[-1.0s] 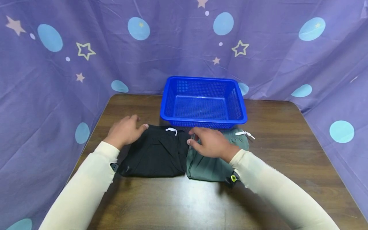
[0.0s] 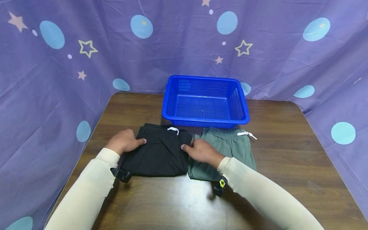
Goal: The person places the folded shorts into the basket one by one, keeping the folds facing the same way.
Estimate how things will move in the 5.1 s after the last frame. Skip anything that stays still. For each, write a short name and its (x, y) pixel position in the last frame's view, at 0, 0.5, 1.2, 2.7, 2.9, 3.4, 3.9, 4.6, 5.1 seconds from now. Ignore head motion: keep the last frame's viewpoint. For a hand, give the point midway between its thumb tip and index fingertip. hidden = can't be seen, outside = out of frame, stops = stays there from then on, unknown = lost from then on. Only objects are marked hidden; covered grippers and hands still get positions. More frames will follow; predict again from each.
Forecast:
black folded shorts: (158, 151) (159, 151) (160, 151) (170, 148) (173, 141) (184, 125) (196, 111) (201, 99) (202, 95)
left hand: (134, 142) (136, 142) (137, 144) (146, 138) (148, 133) (158, 117) (170, 101) (177, 89) (180, 86)
right hand: (182, 151) (177, 153) (176, 152) (189, 146) (192, 139) (204, 124) (213, 111) (218, 101) (222, 98)

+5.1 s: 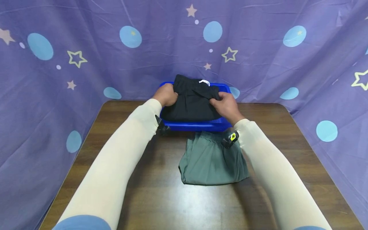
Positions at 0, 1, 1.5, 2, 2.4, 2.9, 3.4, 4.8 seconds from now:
black folded shorts: (192, 100) (195, 106) (195, 110) stops
left hand: (171, 92) (176, 100) (178, 103) (178, 107) (176, 111) (176, 107) (183, 98) (186, 123)
right hand: (211, 102) (208, 106) (207, 108) (207, 111) (208, 115) (209, 109) (212, 100) (238, 117)

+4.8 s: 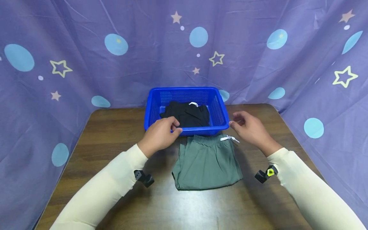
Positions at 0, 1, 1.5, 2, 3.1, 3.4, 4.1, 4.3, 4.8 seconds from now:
left hand: (176, 128) (173, 146) (174, 153) (175, 157) (181, 163) (181, 163) (182, 160) (182, 159) (180, 154)
right hand: (228, 119) (233, 138) (229, 146) (229, 150) (223, 160) (222, 161) (220, 160) (221, 160) (224, 155)

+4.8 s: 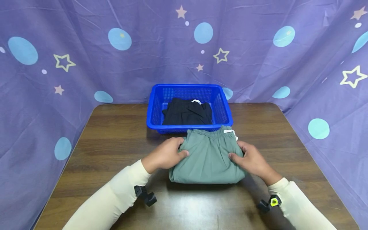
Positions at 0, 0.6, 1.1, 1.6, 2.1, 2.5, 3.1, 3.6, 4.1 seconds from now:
green folded shorts: (207, 157) (203, 147) (194, 133) (189, 123) (188, 115) (188, 110) (187, 105) (186, 106) (187, 110)
left hand: (182, 152) (175, 144) (167, 130) (163, 120) (164, 110) (165, 103) (165, 100) (166, 101) (168, 106)
right hand: (226, 153) (223, 142) (213, 127) (205, 117) (203, 109) (201, 106) (199, 100) (199, 102) (198, 104)

